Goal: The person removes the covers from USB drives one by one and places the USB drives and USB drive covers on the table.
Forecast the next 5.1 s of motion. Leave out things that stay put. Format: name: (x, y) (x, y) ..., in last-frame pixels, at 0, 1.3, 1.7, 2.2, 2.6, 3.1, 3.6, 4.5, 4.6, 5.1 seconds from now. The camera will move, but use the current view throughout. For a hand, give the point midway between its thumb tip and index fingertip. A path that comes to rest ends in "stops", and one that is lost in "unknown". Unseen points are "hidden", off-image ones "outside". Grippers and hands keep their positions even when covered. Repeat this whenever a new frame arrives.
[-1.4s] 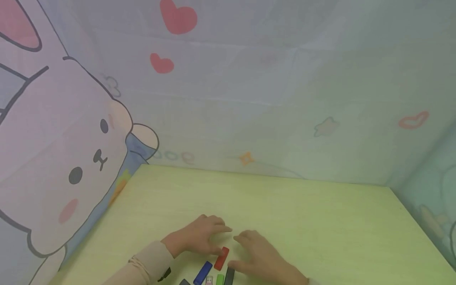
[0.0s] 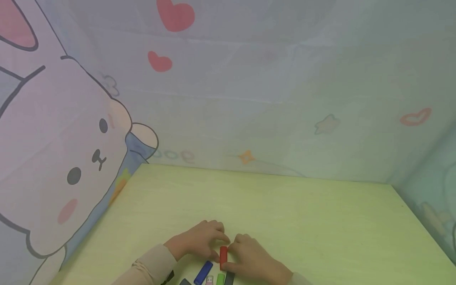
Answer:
red USB drive: (224, 260) (227, 255) (228, 252) (231, 242) (239, 242) (241, 247) (244, 255) (245, 262) stops
red USB cap: (224, 249) (220, 250) (221, 248) (222, 239) (229, 239) (232, 247) (234, 255) (237, 262) stops
left hand: (223, 245) (222, 247) (223, 246) (227, 237) (234, 236) (239, 245) (241, 256) (243, 265) stops
right hand: (223, 255) (222, 249) (224, 247) (224, 237) (227, 237) (233, 244) (236, 251) (238, 259) stops

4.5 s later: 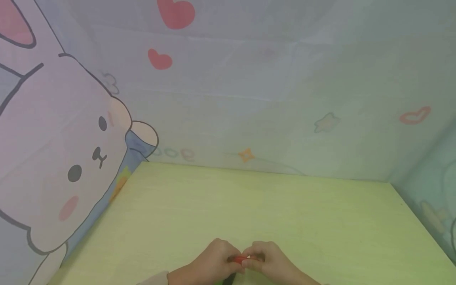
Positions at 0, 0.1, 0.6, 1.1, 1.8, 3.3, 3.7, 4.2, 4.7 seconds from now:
red USB drive: (245, 259) (245, 259) (245, 259) (245, 259) (250, 235) (247, 177) (246, 173) (244, 179) (241, 187)
red USB cap: (237, 259) (237, 259) (237, 259) (237, 258) (236, 236) (230, 173) (231, 172) (231, 177) (230, 185)
left hand: (243, 262) (243, 262) (243, 261) (243, 259) (240, 235) (228, 177) (231, 174) (231, 176) (230, 183)
right hand: (238, 255) (237, 255) (236, 254) (238, 252) (242, 232) (243, 172) (243, 170) (242, 176) (240, 183)

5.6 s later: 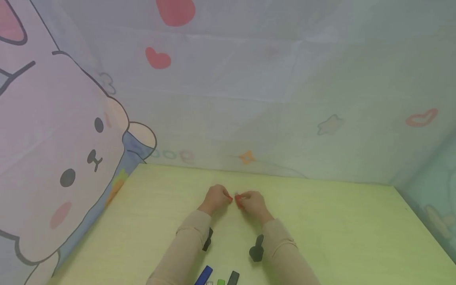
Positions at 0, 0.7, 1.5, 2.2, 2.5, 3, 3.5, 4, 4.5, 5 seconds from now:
left hand: (228, 197) (226, 197) (228, 200) (227, 199) (227, 196) (227, 182) (218, 192) (220, 216) (216, 240) (208, 258)
right hand: (237, 196) (236, 200) (235, 200) (237, 201) (238, 198) (240, 185) (235, 197) (229, 225) (221, 245) (210, 260)

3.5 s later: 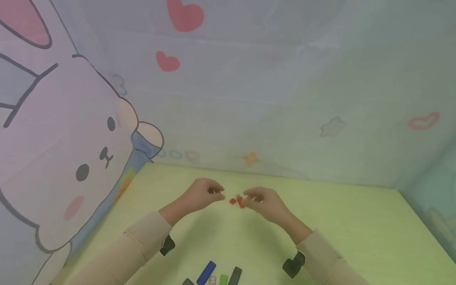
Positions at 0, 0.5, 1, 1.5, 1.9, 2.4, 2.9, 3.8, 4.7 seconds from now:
blue USB cap: (212, 265) (212, 265) (212, 265) (212, 265) (212, 265) (210, 265) (208, 264) (205, 259) (203, 259)
left hand: (224, 190) (225, 213) (222, 236) (213, 254) (209, 257) (209, 259) (209, 261) (208, 259) (205, 255)
right hand: (240, 195) (234, 221) (226, 240) (215, 255) (214, 257) (211, 266) stops

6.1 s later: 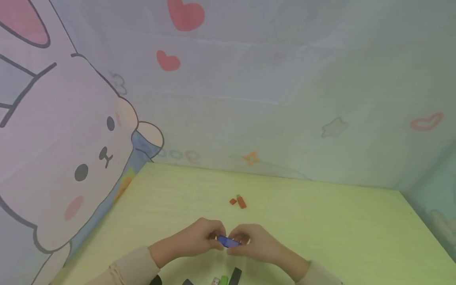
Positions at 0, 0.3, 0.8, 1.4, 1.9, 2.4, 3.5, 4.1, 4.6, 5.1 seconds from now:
blue USB drive: (232, 244) (238, 248) (245, 252) (256, 265) (259, 265) (261, 263) (266, 249) (278, 229) (279, 205) (279, 191)
blue USB cap: (222, 240) (229, 245) (239, 251) (246, 260) (248, 259) (248, 258) (250, 246) (250, 223) (254, 199) (260, 188)
left hand: (223, 238) (230, 244) (238, 251) (245, 260) (248, 258) (249, 256) (250, 244) (250, 222) (254, 201) (260, 189)
right hand: (226, 240) (231, 244) (239, 247) (245, 256) (248, 254) (249, 252) (256, 241) (266, 219) (269, 197) (271, 185)

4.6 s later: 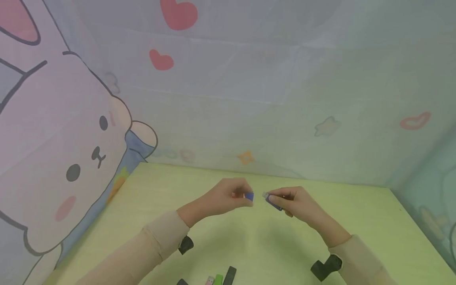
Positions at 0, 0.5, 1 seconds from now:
blue USB drive: (274, 202) (274, 188) (275, 176)
blue USB cap: (249, 196) (255, 185) (258, 174)
left hand: (249, 198) (255, 186) (258, 175)
right hand: (264, 194) (266, 183) (269, 170)

